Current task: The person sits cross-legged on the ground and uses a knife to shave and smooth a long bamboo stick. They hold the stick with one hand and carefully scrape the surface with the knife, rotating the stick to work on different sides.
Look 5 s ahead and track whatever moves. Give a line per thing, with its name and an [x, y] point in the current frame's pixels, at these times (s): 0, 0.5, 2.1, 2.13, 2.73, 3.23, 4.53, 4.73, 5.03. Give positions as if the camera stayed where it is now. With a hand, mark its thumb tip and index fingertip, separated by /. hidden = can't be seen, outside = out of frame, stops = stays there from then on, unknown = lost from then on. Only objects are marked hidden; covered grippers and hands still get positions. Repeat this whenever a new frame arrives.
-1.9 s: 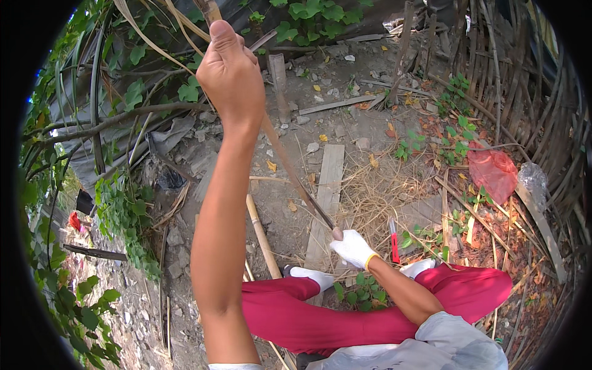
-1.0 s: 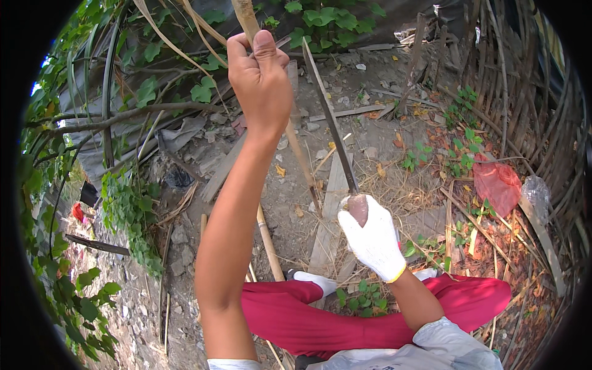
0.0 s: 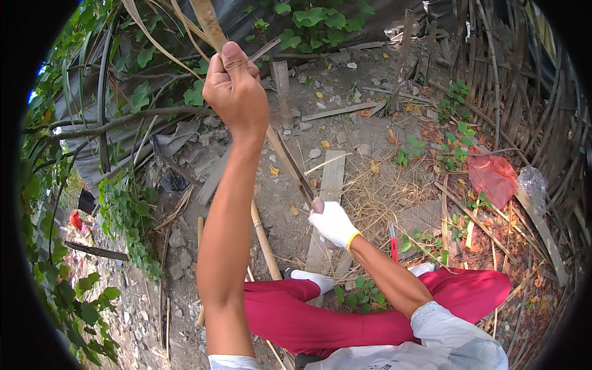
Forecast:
long bamboo strip: [272, 135] [262, 134] [225, 124] [224, 123] [230, 198] [325, 256] [333, 232] [324, 226] [284, 228]
left hand: [233, 36]/[250, 65] [215, 46]/[236, 74] [169, 67]/[188, 77] [168, 67]/[187, 76] [79, 237]/[89, 233] [157, 312]/[170, 316] [277, 307]/[257, 293] [280, 297]/[272, 288] [275, 308]/[273, 303]
right hand: [314, 212]/[318, 214] [317, 217]/[320, 218] [480, 333]/[480, 339] [475, 338]/[475, 344] [536, 284]/[540, 286] [368, 240]/[357, 227] [321, 246]/[314, 239] [308, 262]/[302, 253] [384, 241]/[393, 238]

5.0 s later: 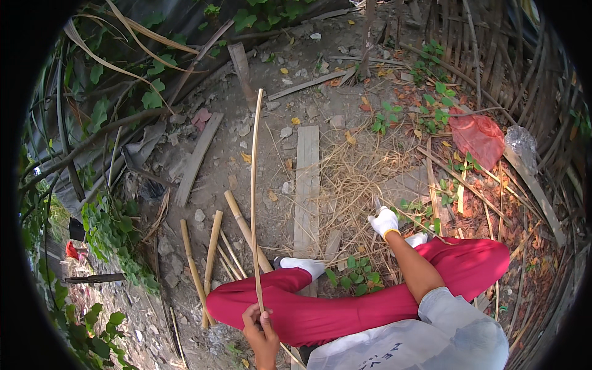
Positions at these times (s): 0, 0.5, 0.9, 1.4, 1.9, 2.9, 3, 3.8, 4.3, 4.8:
long bamboo strip: [253, 227] [253, 234] [281, 235] [290, 243] [298, 243] [321, 278] [321, 278] [296, 243] [302, 242] [305, 244]
small red-handled knife: [380, 213] [384, 212] [367, 187] [311, 236] [308, 242] [342, 183] [355, 172] [318, 232] [310, 247] [313, 248]
left hand: [263, 312]/[259, 307] [269, 300]/[271, 296] [282, 287]/[290, 283] [290, 280]/[301, 282] [295, 273]/[305, 280] [306, 323]/[315, 330] [306, 330]/[312, 334] [299, 283]/[310, 282] [297, 279]/[309, 284] [318, 279]/[316, 288]
right hand: [365, 218]/[375, 213] [384, 218]/[390, 211] [365, 194]/[370, 195] [310, 243]/[320, 235] [313, 241]/[318, 238] [349, 181]/[352, 182] [362, 172]/[363, 173] [328, 238]/[327, 229] [313, 249]/[323, 245] [321, 249]/[327, 248]

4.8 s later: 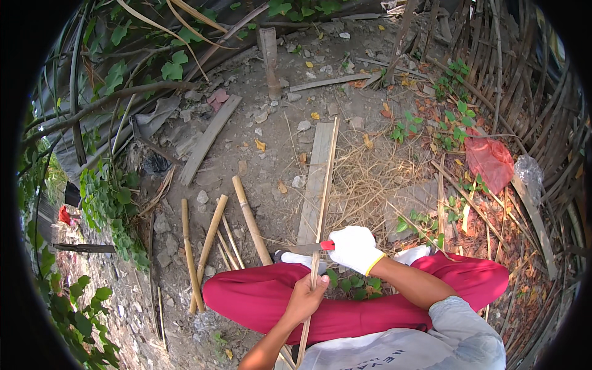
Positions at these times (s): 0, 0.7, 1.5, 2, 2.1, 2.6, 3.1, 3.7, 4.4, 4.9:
long bamboo strip: [318, 240] [311, 249] [338, 263] [319, 251] [308, 249] [302, 234] [310, 227] [322, 249] [293, 264] [308, 233]
small red-handled knife: [326, 245] [318, 240] [360, 193] [391, 170] [389, 173] [324, 238] [322, 239] [335, 203] [371, 186] [322, 243]
left hand: [326, 278]/[322, 287] [318, 287]/[313, 285] [336, 310]/[331, 309] [312, 326]/[309, 330] [311, 322]/[302, 329] [304, 271]/[312, 283] [312, 267]/[318, 273] [314, 280]/[322, 294] [288, 318]/[287, 318] [303, 280]/[302, 276]
right hand: [332, 248]/[339, 247] [327, 240]/[331, 239] [367, 193]/[370, 195] [395, 175]/[398, 175] [390, 180]/[394, 179] [321, 243]/[333, 242] [325, 242]/[332, 242] [343, 207]/[345, 207] [369, 197]/[378, 195] [318, 247]/[332, 245]

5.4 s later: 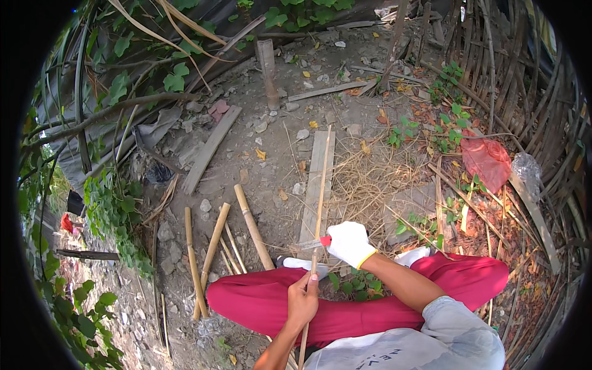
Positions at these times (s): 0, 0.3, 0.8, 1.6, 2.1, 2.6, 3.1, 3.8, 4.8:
long bamboo strip: [315, 248] [312, 253] [325, 268] [291, 263] [306, 251] [319, 241] [312, 259] [331, 278] [288, 245]
small red-handled knife: [325, 240] [321, 232] [347, 196] [375, 198] [348, 234] [326, 244] [322, 244] [367, 186] [393, 197]
left hand: [315, 275]/[321, 275] [313, 281]/[320, 283] [310, 324]/[318, 325] [287, 319]/[295, 315] [298, 291]/[306, 292] [308, 278]/[320, 281] [308, 278]/[317, 287] [302, 337]/[310, 342] [276, 305]/[290, 308]
right hand: [332, 241]/[335, 240] [330, 231]/[333, 231] [354, 197]/[357, 198] [377, 208]/[382, 206] [343, 242]/[353, 240] [331, 248]/[338, 246] [331, 244]/[334, 243] [376, 190]/[378, 191] [378, 204]/[392, 209]

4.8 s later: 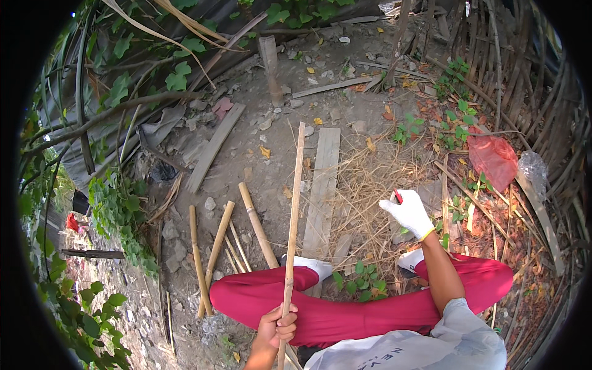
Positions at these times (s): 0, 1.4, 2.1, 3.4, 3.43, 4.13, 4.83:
long bamboo strip: [291, 245] [321, 241] [321, 252] [309, 250] [310, 247] [313, 227] [325, 232]
small red-handled knife: [398, 196] [333, 245] [333, 215] [407, 193] [407, 194] [379, 210] [344, 240]
left hand: [279, 305]/[293, 309] [316, 287]/[322, 289] [313, 291]/[319, 296] [294, 311]/[298, 313] [294, 307]/[298, 309] [296, 282]/[298, 283] [318, 285]/[319, 280]
right hand: [382, 203]/[397, 209] [339, 246]/[344, 243] [338, 222]/[342, 222] [406, 200]/[412, 200] [404, 203]/[411, 203] [363, 218]/[380, 219] [342, 243]/[355, 241]

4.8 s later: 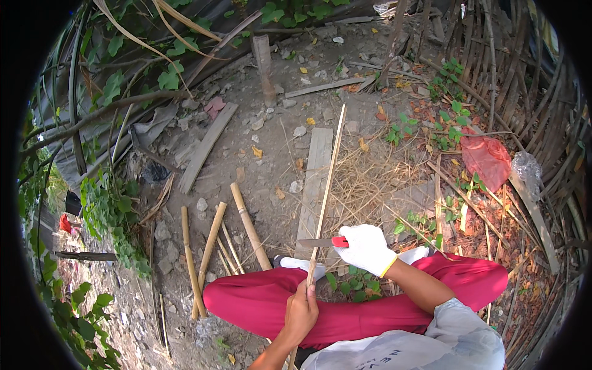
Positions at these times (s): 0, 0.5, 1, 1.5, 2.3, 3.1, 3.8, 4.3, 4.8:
long bamboo strip: [318, 233] [318, 245] [327, 271] [331, 278] [319, 230] [317, 251] [327, 268] [327, 272] [296, 274]
small red-handled knife: [338, 241] [327, 246] [340, 215] [365, 188] [332, 244] [326, 226] [339, 202] [355, 184] [380, 179]
left hand: [312, 287]/[313, 282] [316, 281]/[320, 284] [324, 298]/[326, 305] [312, 333]/[318, 336] [310, 281]/[320, 282] [314, 278]/[321, 281] [324, 302]/[330, 305] [315, 321]/[323, 322] [282, 351]/[286, 345]
right hand: [336, 245]/[348, 242] [338, 248]/[342, 248] [349, 215]/[352, 217] [373, 192]/[377, 192] [335, 247]/[343, 247] [333, 230]/[337, 230] [344, 210]/[347, 210] [361, 187]/[364, 187] [384, 185]/[387, 185]

